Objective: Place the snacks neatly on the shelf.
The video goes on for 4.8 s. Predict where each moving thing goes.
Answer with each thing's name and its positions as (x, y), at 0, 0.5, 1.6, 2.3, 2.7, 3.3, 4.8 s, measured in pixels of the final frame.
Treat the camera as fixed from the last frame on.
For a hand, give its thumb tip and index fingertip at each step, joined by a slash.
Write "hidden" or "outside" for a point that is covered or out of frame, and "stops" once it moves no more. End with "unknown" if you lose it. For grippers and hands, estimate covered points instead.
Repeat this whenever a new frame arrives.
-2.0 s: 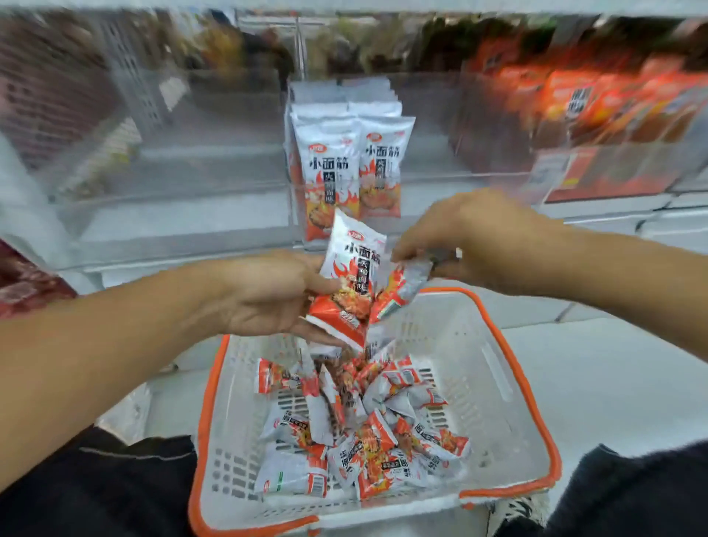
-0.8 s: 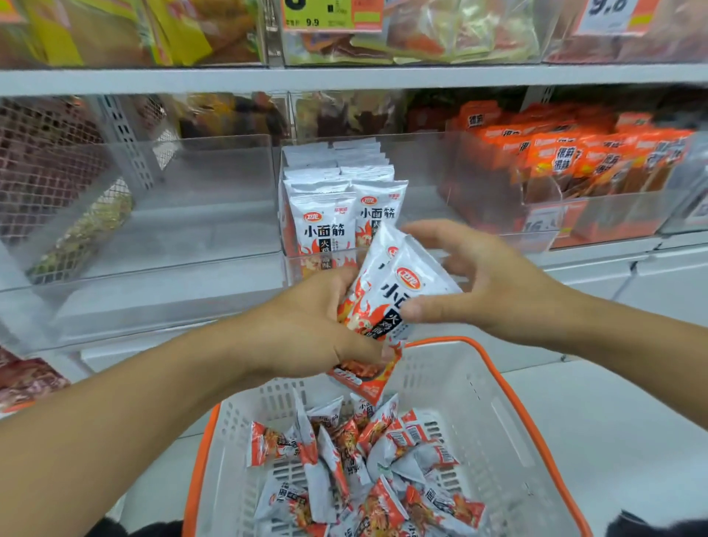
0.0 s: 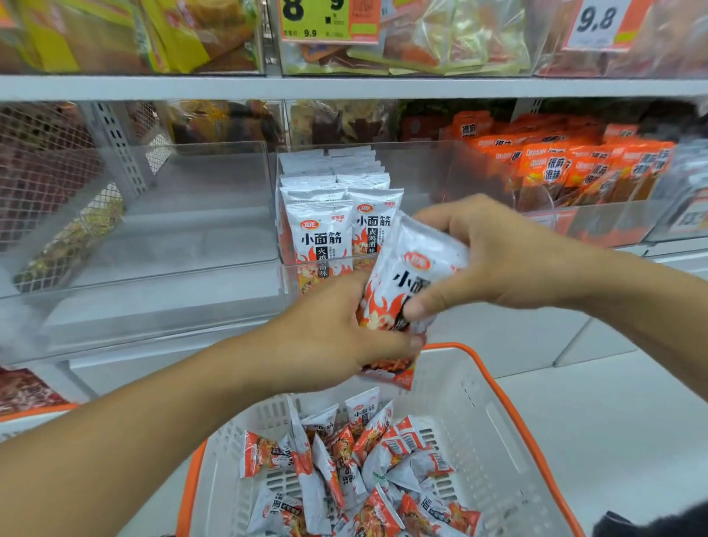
white and orange snack packet: (382, 290) (395, 217) hidden hidden hidden hidden hidden
white and orange snack packet: (406, 297) (402, 222) (384, 253) stops
white and orange snack packet: (278, 514) (278, 514) (278, 514) (284, 498) (329, 512) (399, 375) (481, 308)
white and orange snack packet: (449, 514) (449, 514) (449, 514) outside (423, 448) (469, 333) (424, 351)
left hand: (427, 352)/(409, 321) (336, 264)/(325, 206) (380, 413)/(365, 389) (325, 508)/(310, 524) (325, 500)/(330, 506) (413, 345)/(412, 342) unknown
right hand: (413, 318)/(396, 273) (392, 231)/(390, 200) (393, 373)/(408, 383) outside/(410, 523) (404, 451)/(405, 441) (476, 369)/(445, 334) (454, 295)/(438, 297)

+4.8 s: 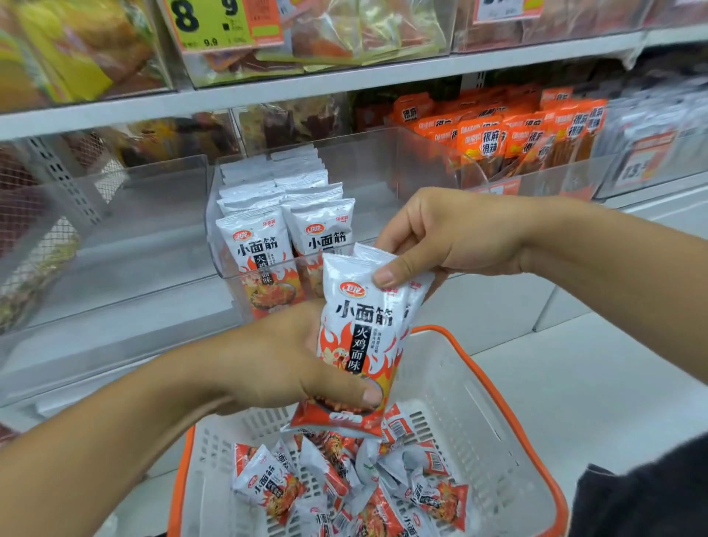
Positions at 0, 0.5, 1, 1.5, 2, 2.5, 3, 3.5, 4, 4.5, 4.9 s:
white and orange snack packet: (407, 293) (353, 249) (388, 168) (343, 171) (339, 171) hidden hidden hidden hidden hidden hidden
white and orange snack packet: (360, 343) (362, 260) (409, 154) (347, 177) (344, 177) hidden hidden hidden (337, 178) stops
white and orange snack packet: (269, 483) (269, 483) (269, 483) (269, 483) (269, 483) (269, 483) (281, 474) (316, 427) (318, 309) (347, 322) (383, 314)
white and orange snack packet: hidden hidden hidden hidden hidden (373, 534) (353, 529) (380, 416) (366, 347) (360, 328) (392, 317)
right hand: (382, 285)/(371, 288) (362, 268)/(340, 231) (396, 167)/(391, 156) (332, 184)/(354, 177) (342, 174)/(357, 165) (365, 464)/(362, 428) (349, 516)/(357, 469) (393, 387)/(373, 370) (385, 333)/(375, 306) (402, 393)/(374, 357) (387, 328)/(378, 335)

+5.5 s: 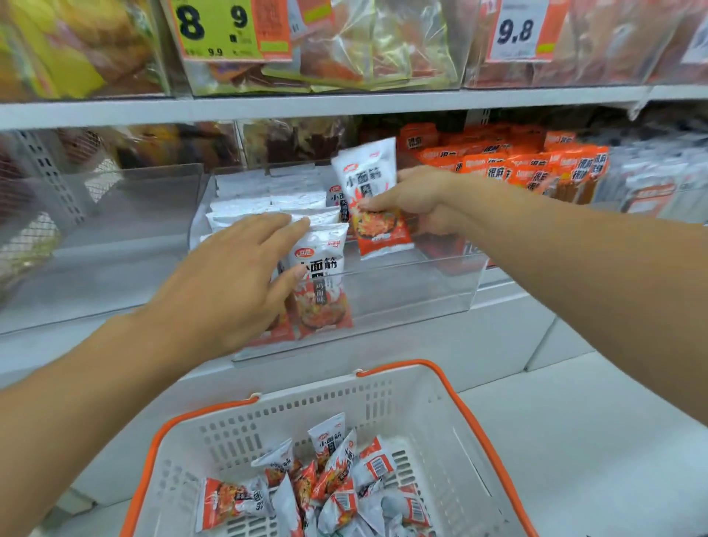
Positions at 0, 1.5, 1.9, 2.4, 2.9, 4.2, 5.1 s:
white and orange snack packet: (375, 199) hidden hidden (344, 217) stops
white and orange snack packet: (233, 502) (241, 501) outside (307, 423) (336, 364) (365, 352) (379, 341)
white and orange snack packet: hidden (343, 527) (333, 527) (400, 422) (373, 350) (348, 416) (357, 447)
left hand: (301, 265)/(301, 219) (219, 527)/(228, 476) outside (320, 364)/(305, 458) (357, 318)/(385, 323) (363, 440)/(355, 369) (401, 453)/(391, 415)
right hand: (359, 213)/(360, 203) outside/(325, 492) outside/(356, 526) (395, 373)/(402, 386) (371, 351)/(366, 360) (366, 327)/(357, 330) (364, 380)/(358, 365)

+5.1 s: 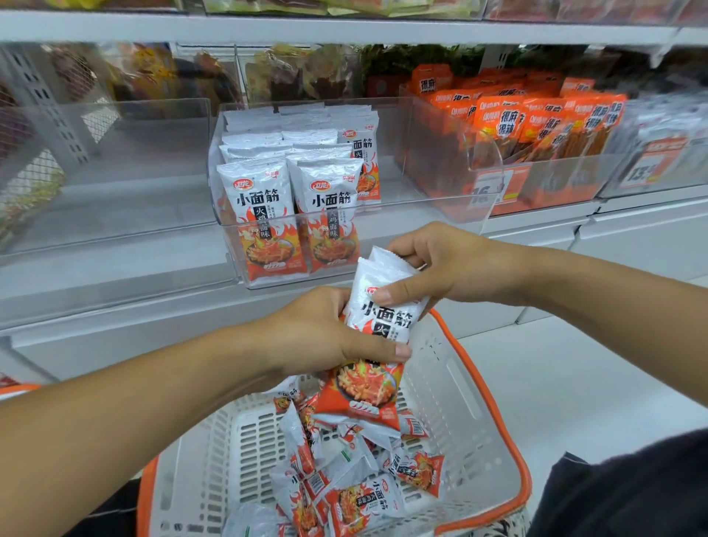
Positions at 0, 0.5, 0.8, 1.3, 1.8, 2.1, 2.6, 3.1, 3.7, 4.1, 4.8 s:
white and orange snack packet: (389, 268) (373, 309) (402, 227) (363, 163) (365, 167) (375, 170) hidden hidden hidden hidden hidden
white and orange snack packet: (373, 343) (382, 308) (420, 218) (371, 154) (370, 161) (380, 195) stops
white and orange snack packet: (294, 500) (294, 500) (294, 500) (294, 500) (294, 500) (294, 500) (294, 500) (311, 498) (316, 358) (317, 316) (324, 300)
white and orange snack packet: (415, 467) (415, 467) (415, 467) (415, 467) (415, 467) (415, 467) (415, 467) (404, 477) (371, 369) (373, 288) (345, 291)
left hand: (406, 360)/(398, 334) (396, 362)/(394, 323) (416, 299)/(386, 235) (315, 213)/(303, 159) (317, 214)/(311, 151) (321, 207)/(315, 175) (284, 484)/(251, 455) (322, 483)/(301, 462) (337, 322)/(348, 321) (388, 231)/(400, 251) (387, 309)/(379, 267)
right hand: (376, 299)/(370, 288) (385, 305)/(380, 279) (424, 233)/(423, 206) (358, 171)/(357, 134) (360, 168)/(351, 121) (398, 157)/(403, 124) (373, 471)/(374, 424) (369, 461)/(370, 440) (379, 372)/(361, 369) (396, 272)/(368, 270) (383, 250)/(377, 243)

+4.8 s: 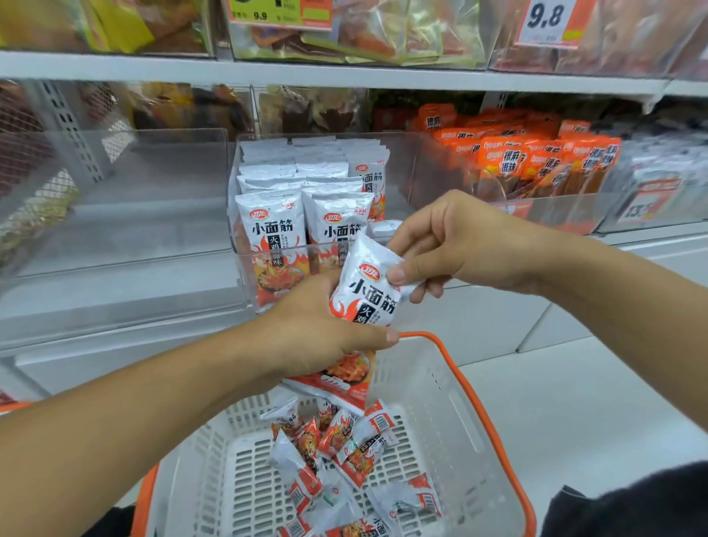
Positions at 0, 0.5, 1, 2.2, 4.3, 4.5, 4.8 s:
white and orange snack packet: (384, 229) (395, 233) (370, 196) hidden hidden hidden hidden
white and orange snack packet: (337, 332) (315, 267) (301, 242) (393, 215) hidden hidden hidden
white and orange snack packet: (356, 323) (322, 278) (309, 252) (390, 222) (381, 223) stops
white and orange snack packet: hidden hidden hidden hidden outside (270, 488) (342, 381)
white and orange snack packet: (405, 498) (405, 498) hidden hidden (380, 461) (377, 395) (418, 276)
left hand: (397, 342)/(388, 300) (356, 289)/(340, 245) (350, 252)/(329, 216) (389, 198)/(369, 168) (280, 528)/(264, 519) (307, 456)/(294, 454) (373, 330)/(369, 309)
right hand: (394, 284)/(388, 276) (370, 205)/(398, 231) (369, 169)/(375, 164) (393, 195)/(393, 171) (364, 448)/(362, 453) (345, 391)/(346, 401) (384, 291)/(383, 282)

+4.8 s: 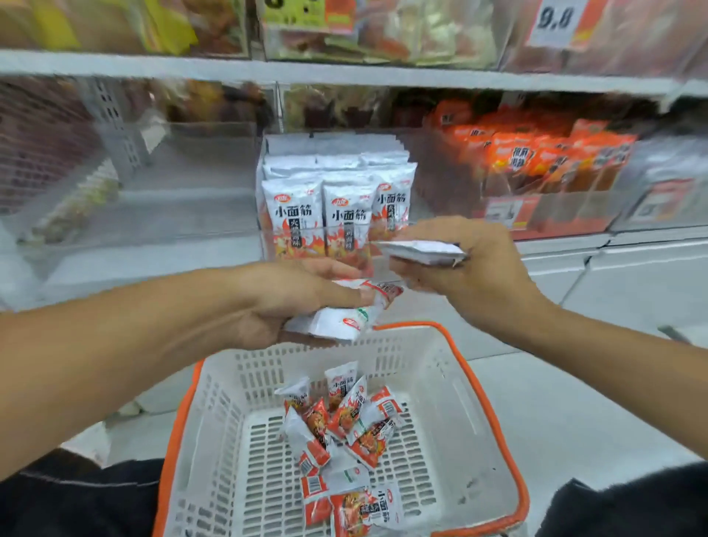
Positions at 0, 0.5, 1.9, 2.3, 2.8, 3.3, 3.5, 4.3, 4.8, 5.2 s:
white and orange snack packet: (345, 310) (358, 283) (420, 133) (397, 220) (396, 227) hidden hidden hidden hidden hidden
white and orange snack packet: (420, 252) (375, 253) (429, 131) (402, 231) (401, 235) (408, 226) stops
white and orange snack packet: (294, 395) (294, 395) (294, 395) (294, 395) (294, 395) (294, 395) (294, 395) (314, 411) (369, 357) (350, 264)
white and orange snack packet: (382, 407) (382, 407) (382, 407) (382, 407) (382, 407) (382, 407) (382, 407) (361, 439) (394, 323) (388, 262)
left hand: (378, 296)/(375, 281) (355, 260)/(383, 256) (348, 215)/(336, 173) (353, 219)/(344, 176) (356, 224)/(348, 173) (367, 328)/(360, 321) (298, 427)/(291, 379) (312, 403)/(302, 413) (353, 325)/(363, 338) (381, 222)/(377, 234)
right hand: (388, 261)/(387, 252) (358, 245)/(346, 231) (424, 139)/(420, 102) (390, 208)/(396, 192) (385, 166)/(407, 185) (360, 258)/(381, 279) (394, 442)/(387, 393) (369, 458)/(383, 446) (406, 328)/(394, 328) (397, 266)/(378, 275)

